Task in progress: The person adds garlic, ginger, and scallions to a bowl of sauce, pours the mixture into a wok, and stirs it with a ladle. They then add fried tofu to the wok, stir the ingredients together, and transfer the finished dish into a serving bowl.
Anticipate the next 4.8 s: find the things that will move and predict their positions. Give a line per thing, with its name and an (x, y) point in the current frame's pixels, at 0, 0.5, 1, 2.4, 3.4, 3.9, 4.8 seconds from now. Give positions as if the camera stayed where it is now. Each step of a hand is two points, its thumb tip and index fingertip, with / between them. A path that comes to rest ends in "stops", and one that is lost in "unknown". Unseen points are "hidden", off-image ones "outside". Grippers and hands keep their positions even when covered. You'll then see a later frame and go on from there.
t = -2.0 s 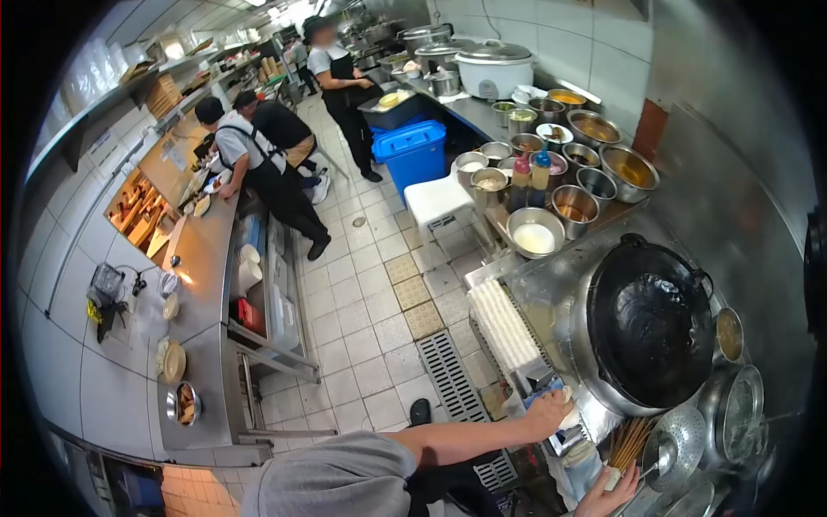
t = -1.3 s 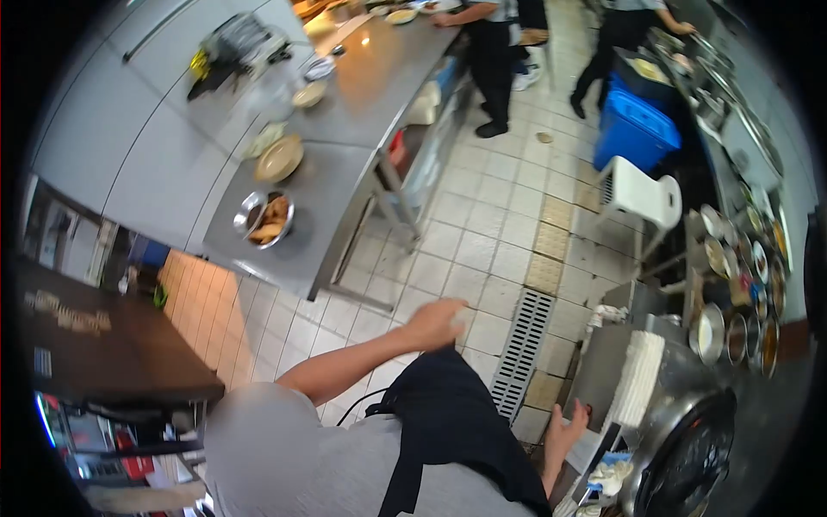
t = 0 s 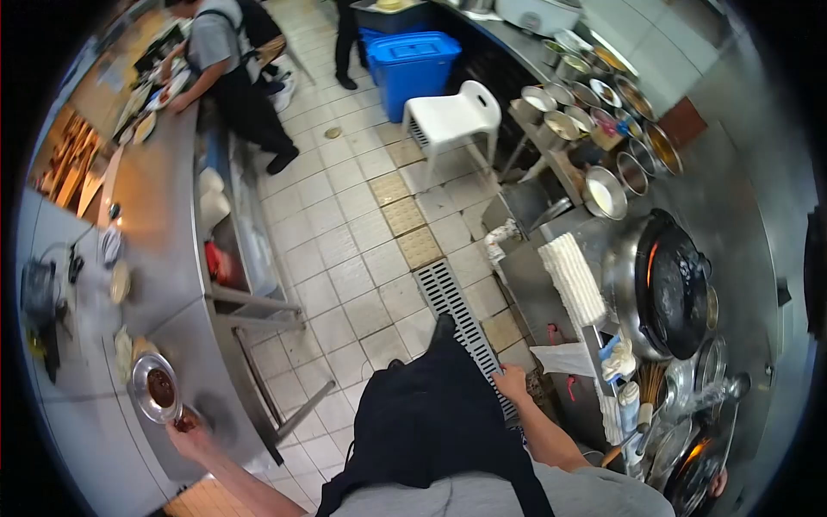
small steel sauce bowl: (156, 386) (337, 207) (455, 104) (518, 54) (553, 67) (557, 69) (550, 57)
small metal spoon: hidden (569, 123) (576, 122) (555, 89) (585, 98) (593, 80) (595, 84)
left hand: (168, 415)/(172, 414) (307, 245)/(308, 245) (424, 119)/(419, 121) (496, 53)/(493, 52) (533, 68)/(529, 66) (536, 67)/(530, 66) (529, 54)/(524, 50)
right hand: (495, 374)/(503, 365) (548, 164)/(560, 161) (584, 137)/(583, 139) (566, 108)/(563, 109) (595, 118)/(593, 120) (579, 87)/(593, 91) (597, 90)/(597, 95)

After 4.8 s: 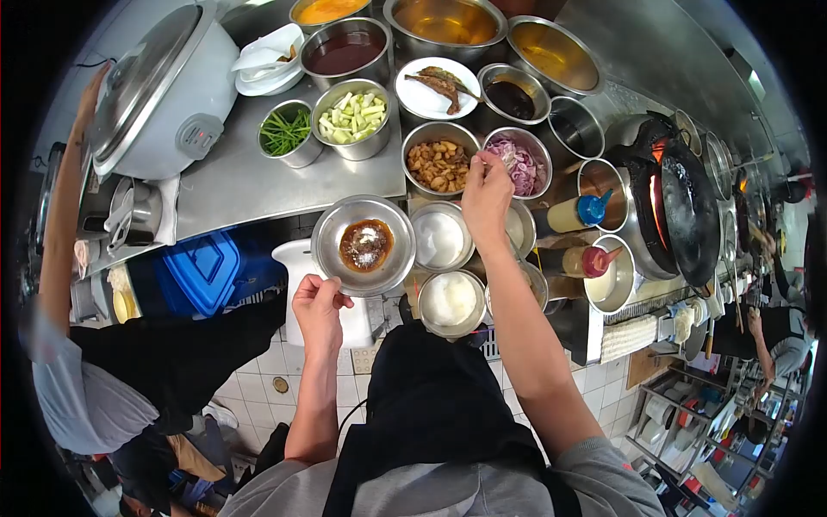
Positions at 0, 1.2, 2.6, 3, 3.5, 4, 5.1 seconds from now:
small steel sauce bowl: (364, 244) (399, 199) (452, 223) (464, 238) (447, 220) (429, 181) (536, 335)
small metal spoon: (472, 165) (461, 191) hidden hidden hidden hidden (518, 260)
portion of fried garlic cloves: hidden (437, 168) (465, 224) (476, 237) (461, 221) (439, 184) (545, 338)
handful of pale scallion pieces: hidden hidden hidden hidden (365, 108) (345, 85) (530, 326)
left hand: (333, 278)/(324, 289) (366, 226)/(358, 237) (360, 133)/(354, 102) (367, 120)/(381, 94) (362, 112)/(370, 106) (348, 99)/(349, 88) (399, 84)/(387, 79)
right hand: (478, 159)/(478, 159) (504, 228)/(493, 213) (498, 253)/(497, 258) (504, 270)/(502, 274) (489, 249)/(486, 250) (465, 205)/(469, 215) (560, 361)/(556, 359)

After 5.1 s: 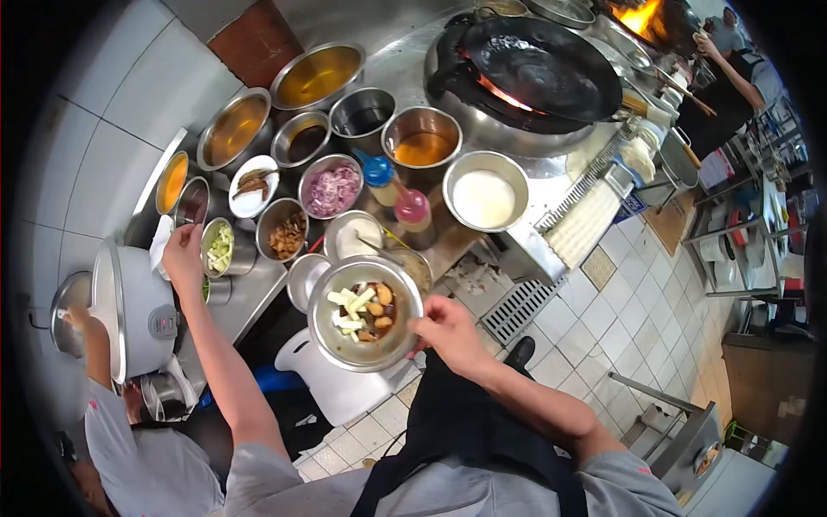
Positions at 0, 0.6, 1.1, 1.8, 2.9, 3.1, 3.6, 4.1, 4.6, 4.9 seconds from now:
small steel sauce bowl: (366, 313) (637, 345) (676, 239) (626, 181) (608, 321) (605, 293) (617, 180) (622, 131) (612, 115) (620, 111)
portion of fried garlic cloves: (380, 309) (644, 345) (682, 240) (628, 174) (607, 310) (605, 280) (618, 174) (626, 133) (614, 118) (622, 115)
handful of pale scallion pieces: (350, 310) (621, 336) (666, 234) (627, 184) (601, 334) (598, 306) (616, 184) (632, 130) (632, 111) (640, 108)
long steel ladle with wooden grip: hidden (675, 116) (675, 116) (663, 104) (438, 34) (520, 23) (644, 72) (688, 99) (720, 165) (708, 163)
left hand: (199, 228)/(196, 229) (613, 358)/(608, 356) (660, 251)/(659, 255) (632, 215)/(633, 221) (627, 347)/(630, 350) (622, 324)/(626, 330) (626, 212)/(630, 222) (631, 157)/(631, 161) (622, 138)/(624, 141) (628, 131)/(631, 135)
right hand: (416, 317)/(417, 317) (658, 358)/(658, 360) (707, 240)/(701, 241) (685, 153)/(686, 148) (487, 42)/(491, 48) (580, 51)/(571, 48) (678, 124)/(665, 117) (718, 171)/(705, 154) (718, 207)/(715, 200) (707, 191)/(709, 193)

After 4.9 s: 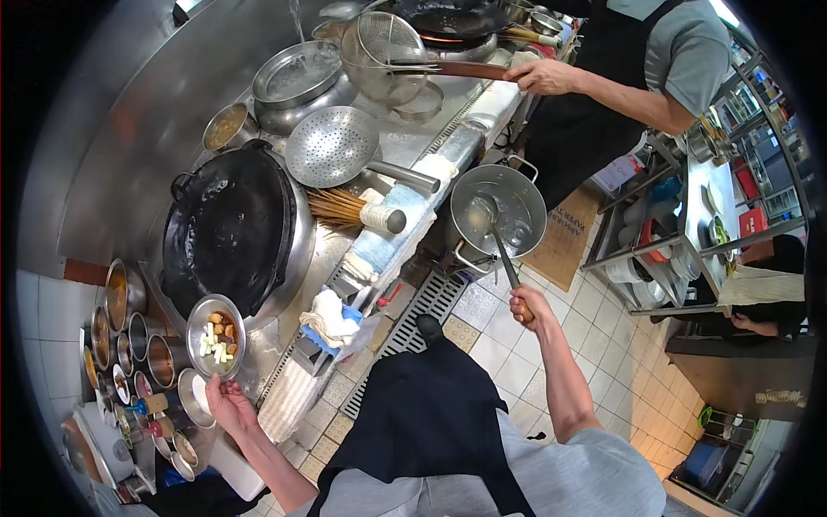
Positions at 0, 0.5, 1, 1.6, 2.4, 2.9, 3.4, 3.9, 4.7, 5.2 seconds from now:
small steel sauce bowl: (216, 336) (211, 322) (207, 281) (213, 278) (184, 268) (183, 284) (220, 416) outside outside hidden
portion of fried garlic cloves: (226, 333) (221, 316) (214, 276) hidden hidden hidden hidden hidden hidden hidden
handful of pale scallion pieces: (212, 344) (209, 329) (213, 281) hidden hidden (237, 253) stops
long steel ladle with wooden grip: (501, 252) (538, 263) (233, 297) (212, 326) (233, 295) (232, 301) (239, 260) (244, 295) (245, 312) (242, 289)
left hand: (212, 374)/(214, 379) (208, 360)/(210, 364) (203, 299)/(204, 302) (207, 290)/(208, 292) (187, 283)/(188, 292) (184, 306)/(186, 313) (235, 443)/(237, 445) outside outside outside
right hand: (513, 290)/(517, 291) (566, 351)/(554, 325) (414, 343)/(366, 325) (333, 363)/(307, 330) (343, 342)/(315, 308) (356, 353)/(331, 311) (321, 294)/(303, 268) (324, 300)/(310, 280) (300, 319)/(294, 310) (307, 302)/(296, 285)

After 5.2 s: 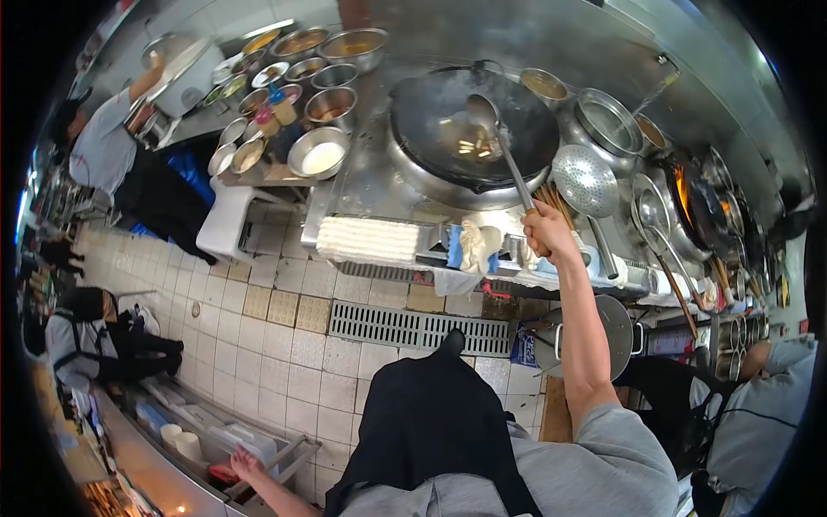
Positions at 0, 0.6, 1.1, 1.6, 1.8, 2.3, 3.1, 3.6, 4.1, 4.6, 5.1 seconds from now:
long steel ladle with wooden grip: (509, 160) (613, 365) (590, 360) (635, 335) (619, 269) (537, 173) (338, 79) (321, 80) (392, 87) (473, 121) (322, 62)
left hand: (228, 452)/(230, 445) (356, 364)/(355, 364) (364, 308)/(361, 306) (357, 300)/(356, 301) (355, 286)/(357, 290) (342, 361)/(339, 362) (354, 247)/(348, 219) (351, 248)/(348, 221) (357, 248)/(352, 221) (359, 241)/(353, 220) (355, 239)/(348, 222)
right hand: (523, 220)/(521, 205) (553, 408)/(557, 409) (564, 395)/(564, 391) (583, 415)/(585, 399) (587, 378)/(583, 352) (536, 266)/(533, 249) (356, 122)/(361, 122) (334, 105)/(339, 107) (420, 138)/(407, 134) (474, 201)/(487, 183) (339, 94)/(342, 94)

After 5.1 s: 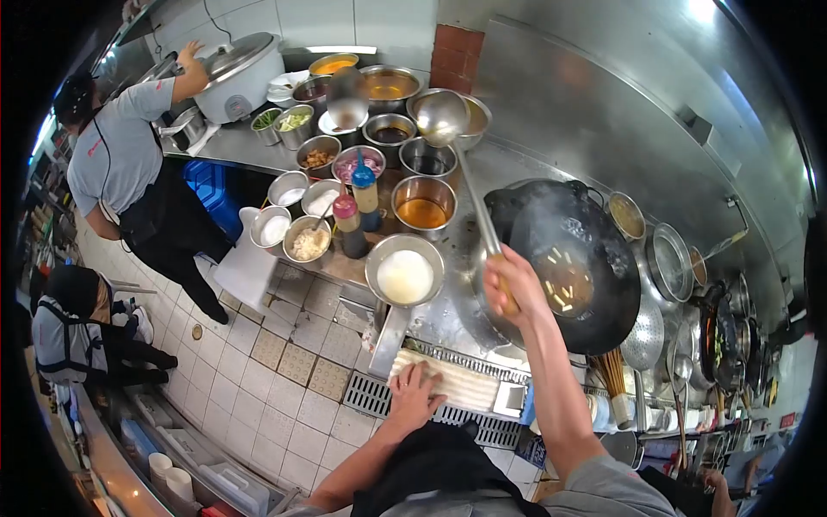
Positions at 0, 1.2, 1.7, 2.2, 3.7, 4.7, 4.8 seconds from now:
long steel ladle with wooden grip: (470, 191) (412, 166) (572, 286) (598, 339) (614, 362) (623, 330) (620, 321)
red-capped squeeze bottle: (349, 225) (349, 225) (349, 225) (336, 219) (515, 323) (347, 217) (348, 213)
left hand: (444, 398)/(438, 377) (440, 397)/(437, 375) (367, 253)/(333, 237) (362, 227)/(333, 222) (501, 350)/(514, 319) (366, 225)/(343, 210) (367, 225)/(344, 210)
right hand: (489, 262)/(488, 256) (424, 211)/(426, 209) (557, 391)/(563, 369) (593, 417)/(593, 400) (599, 436)/(601, 415) (604, 394)/(609, 377) (601, 381)/(607, 362)

